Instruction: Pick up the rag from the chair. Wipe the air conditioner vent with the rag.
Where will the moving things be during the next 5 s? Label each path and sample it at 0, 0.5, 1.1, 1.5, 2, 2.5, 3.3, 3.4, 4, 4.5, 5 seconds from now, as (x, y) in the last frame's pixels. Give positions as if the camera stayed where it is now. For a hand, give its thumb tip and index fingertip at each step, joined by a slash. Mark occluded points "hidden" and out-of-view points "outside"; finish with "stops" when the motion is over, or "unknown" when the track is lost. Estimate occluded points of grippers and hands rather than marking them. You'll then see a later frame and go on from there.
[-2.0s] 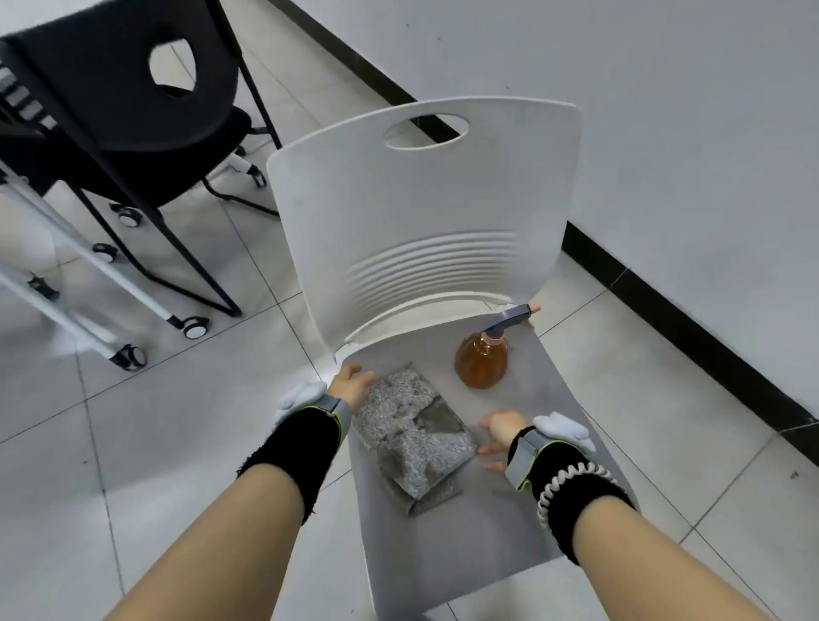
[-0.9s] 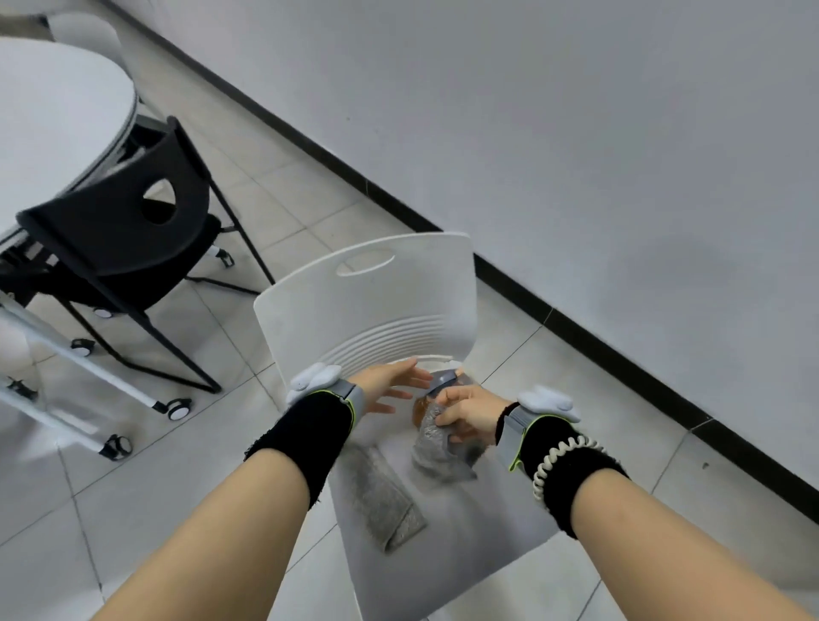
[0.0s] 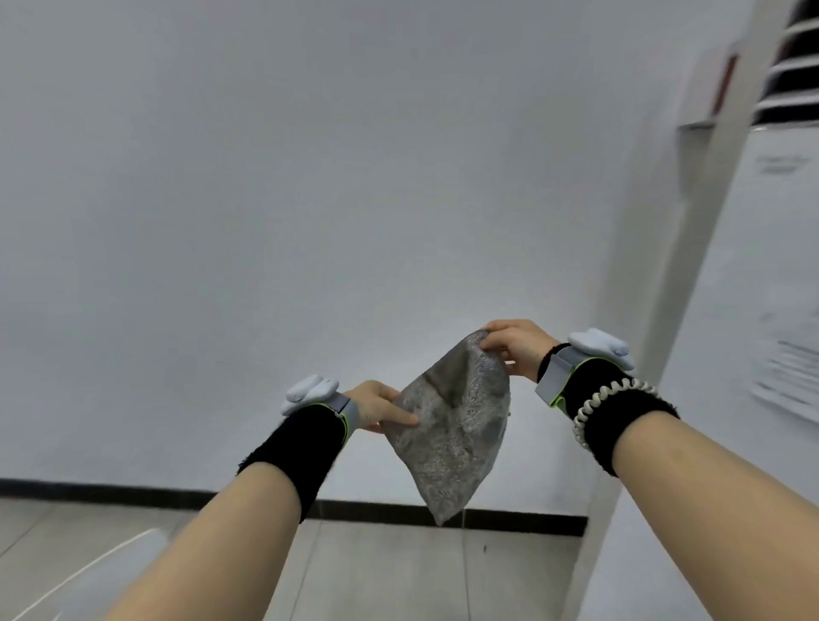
gray fluffy rag: (453, 423) (619, 297) (733, 192) (794, 90) (796, 108) outside outside outside outside outside (810, 112)
left hand: (419, 422)/(415, 415) (602, 244)/(598, 244) (730, 101)/(725, 108) outside outside outside outside outside outside outside outside
right hand: (481, 347)/(476, 336) (701, 259)/(719, 244) outside outside outside outside outside outside outside outside outside

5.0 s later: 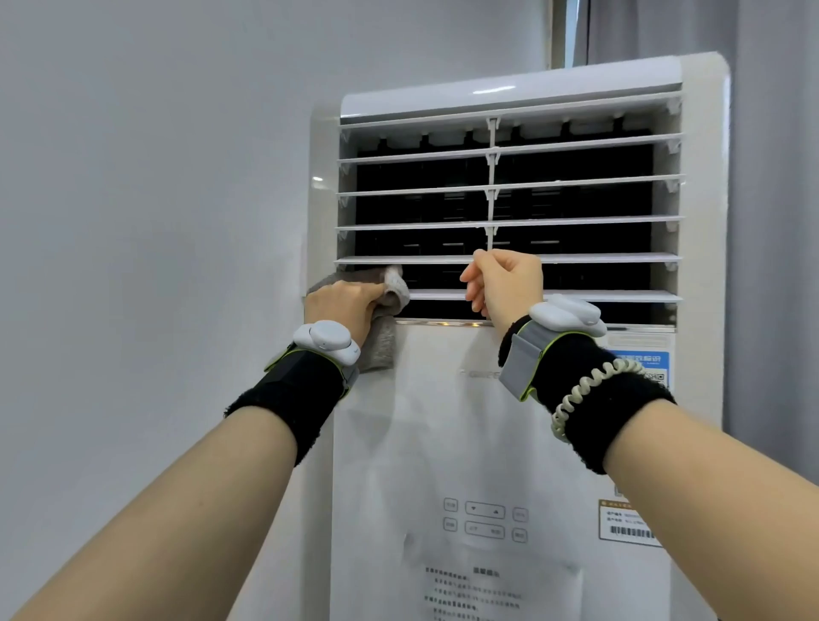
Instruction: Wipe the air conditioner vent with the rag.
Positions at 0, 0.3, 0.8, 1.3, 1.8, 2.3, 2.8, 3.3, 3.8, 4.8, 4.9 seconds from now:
gray fluffy rag: (376, 307) (359, 307) (346, 320) (368, 279) (405, 263) (456, 277) (570, 272) (588, 266) (551, 278) (599, 269) (611, 268)
left hand: (386, 296)/(385, 300) (352, 299)/(361, 298) (340, 290)/(349, 291) (353, 250)/(355, 249) (455, 262)/(438, 267) (542, 283)/(508, 270) (669, 288)/(663, 252) (694, 271)/(660, 262) (632, 291)/(594, 269) (636, 268)/(641, 266) (647, 265)/(653, 263)
right hand: (479, 255)/(465, 282) (470, 255)/(453, 281) (476, 251)/(459, 275) (500, 231)/(485, 255) (554, 226)/(534, 250) (573, 221)/(558, 240) (662, 222)/(634, 222) (718, 234)/(686, 236) (663, 234)/(639, 228) (713, 225)/(683, 229) (714, 236)/(685, 234)

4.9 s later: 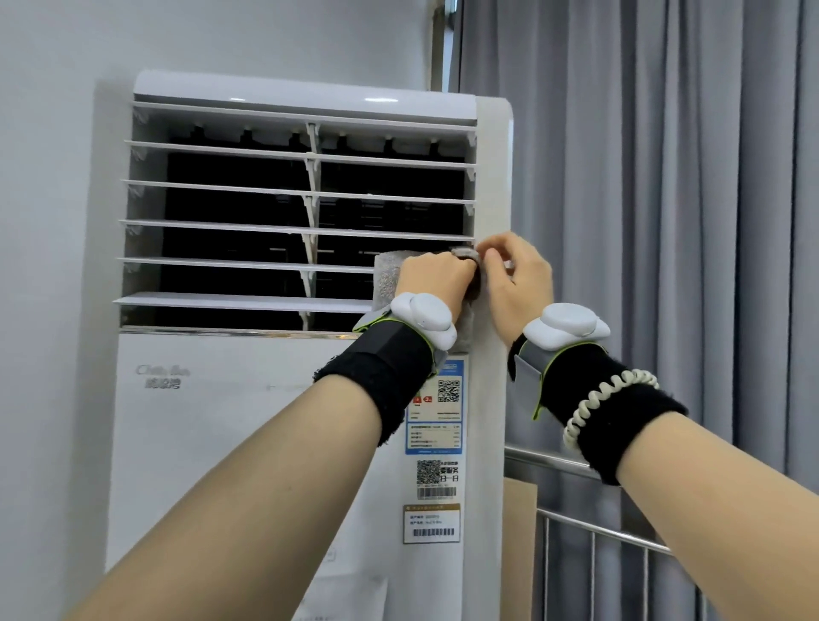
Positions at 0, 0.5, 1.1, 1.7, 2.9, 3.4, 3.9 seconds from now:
gray fluffy rag: (420, 282) (397, 289) (272, 292) (146, 286) (237, 252) (249, 252) (304, 251)
left hand: (447, 280)/(454, 278) (409, 277)/(421, 268) (275, 266)/(283, 271) (137, 263)/(148, 267) (225, 215)/(227, 215) (262, 236)/(266, 226) (300, 231)/(300, 229)
right hand: (490, 257)/(472, 253) (448, 282)/(429, 257) (285, 281)/(280, 250) (251, 283)/(254, 256) (338, 247)/(333, 225) (365, 238)/(358, 215) (403, 243)/(395, 220)

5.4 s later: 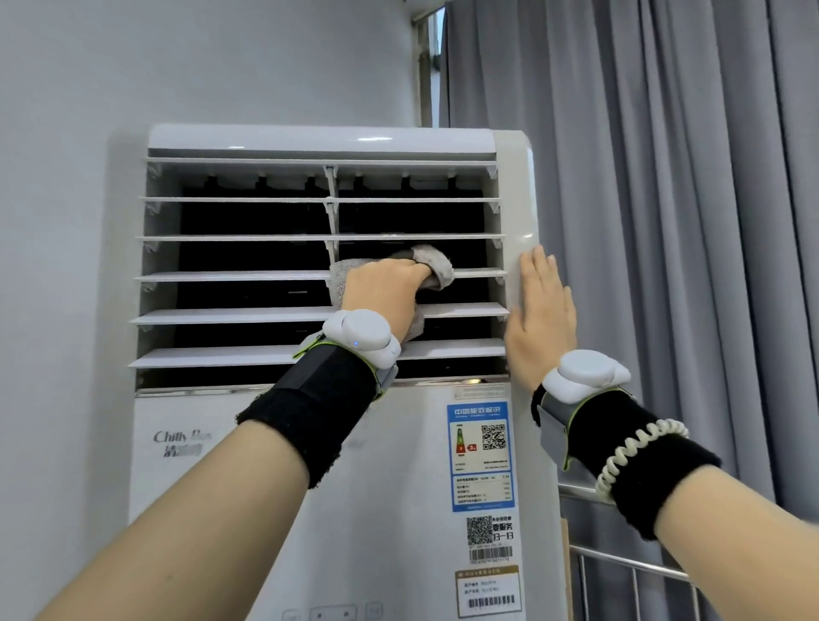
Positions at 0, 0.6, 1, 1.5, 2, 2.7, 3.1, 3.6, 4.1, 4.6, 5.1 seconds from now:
gray fluffy rag: (399, 284) (238, 280) (185, 277) (175, 279) (163, 299) (139, 292) (190, 278) (195, 250) (257, 285) (208, 293) (172, 289)
left hand: (396, 293)/(408, 288) (229, 284)/(238, 285) (169, 297)/(177, 289) (148, 288)/(160, 283) (133, 333)/(142, 323) (117, 257)/(126, 269) (175, 234)/(172, 241) (271, 237)/(264, 238) (246, 219)/(275, 208) (101, 276)/(85, 235) (127, 299)/(97, 256)
right hand: (524, 307)/(526, 246) (398, 288)/(399, 238) (382, 297)/(391, 247) (383, 298)/(400, 249) (384, 299)/(403, 251) (352, 313)/(399, 266) (363, 312)/(397, 258) (354, 268)/(364, 227) (282, 217)/(274, 208) (175, 232)/(226, 222) (171, 245)/(166, 239)

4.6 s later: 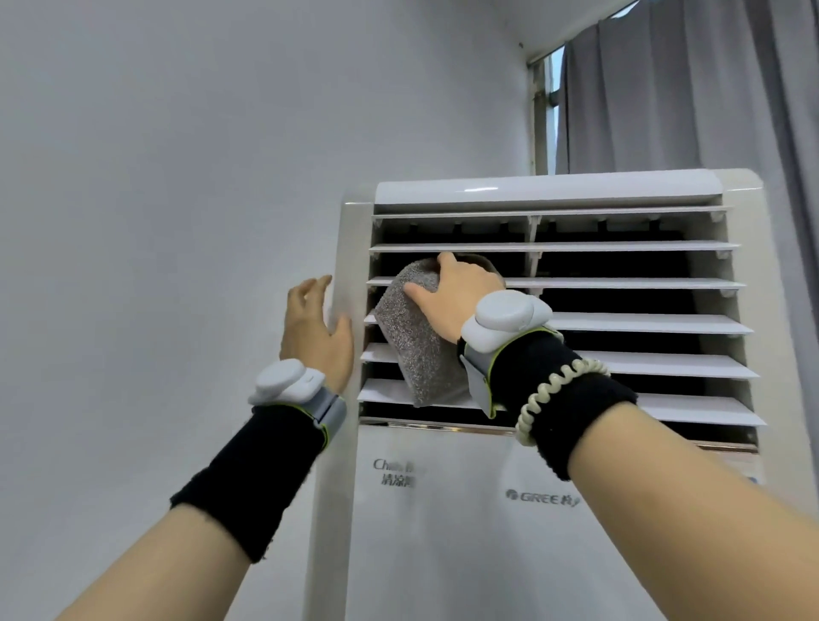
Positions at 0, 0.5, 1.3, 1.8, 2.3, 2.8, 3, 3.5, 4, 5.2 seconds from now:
gray fluffy rag: (422, 333) (391, 328) (524, 336) (632, 335) (672, 329) (567, 335) (596, 334) (658, 290) (709, 251) (543, 284)
left hand: (341, 314)/(330, 279) (357, 335)/(332, 296) (395, 315)/(389, 270) (432, 302)/(425, 256) (432, 305)/(425, 262) (430, 312)/(423, 264) (430, 314)/(425, 266) stops
right hand: (406, 278)/(438, 267) (398, 289)/(386, 283) (532, 287)/(514, 281) (649, 279)/(638, 272) (697, 275)/(688, 289) (585, 276)/(570, 270) (615, 275)/(598, 266) (697, 231)/(678, 241) (744, 197)/(722, 181) (548, 235)/(546, 239)

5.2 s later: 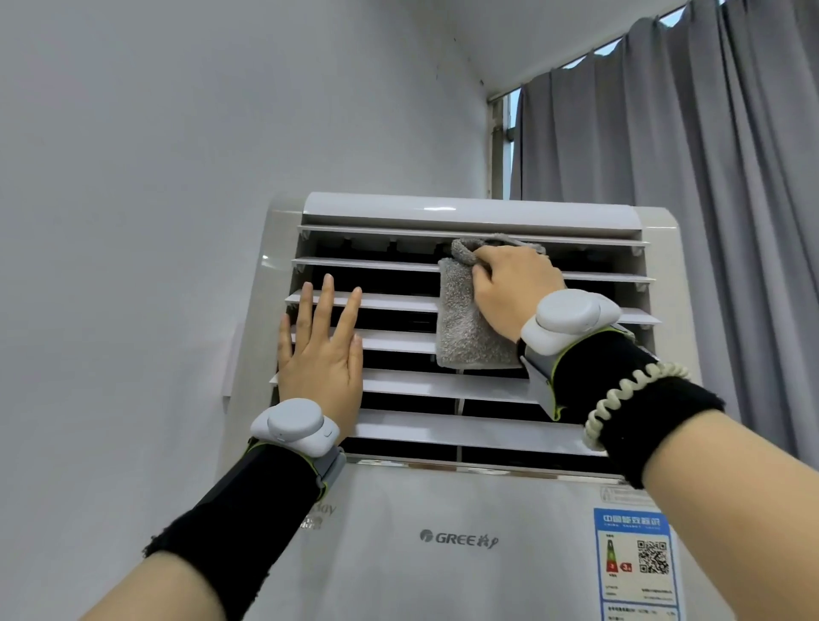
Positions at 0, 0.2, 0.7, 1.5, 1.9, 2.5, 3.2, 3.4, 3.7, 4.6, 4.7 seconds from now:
gray fluffy rag: (471, 307) (448, 304) (434, 307) (325, 301) (310, 301) (451, 305) (600, 310) (606, 310) (621, 314) (479, 271) (432, 265)
left hand: (351, 333)/(354, 285) (351, 333)/(355, 286) (350, 332)/(348, 283) (262, 343)/(264, 296) (264, 346)/(265, 297) (268, 347)/(267, 301) (271, 338)/(267, 305) (272, 341)/(266, 304) (271, 344)/(265, 301) (277, 347)/(270, 299) (277, 348)/(270, 298)
right hand: (475, 257)/(476, 261) (457, 254)/(466, 258) (429, 258)/(435, 262) (312, 257)/(318, 248) (293, 256)/(302, 251) (443, 269)/(448, 268) (605, 282)/(596, 268) (613, 280)/(600, 267) (628, 275)/(613, 260) (480, 228)/(479, 234) (437, 224)/(439, 236)

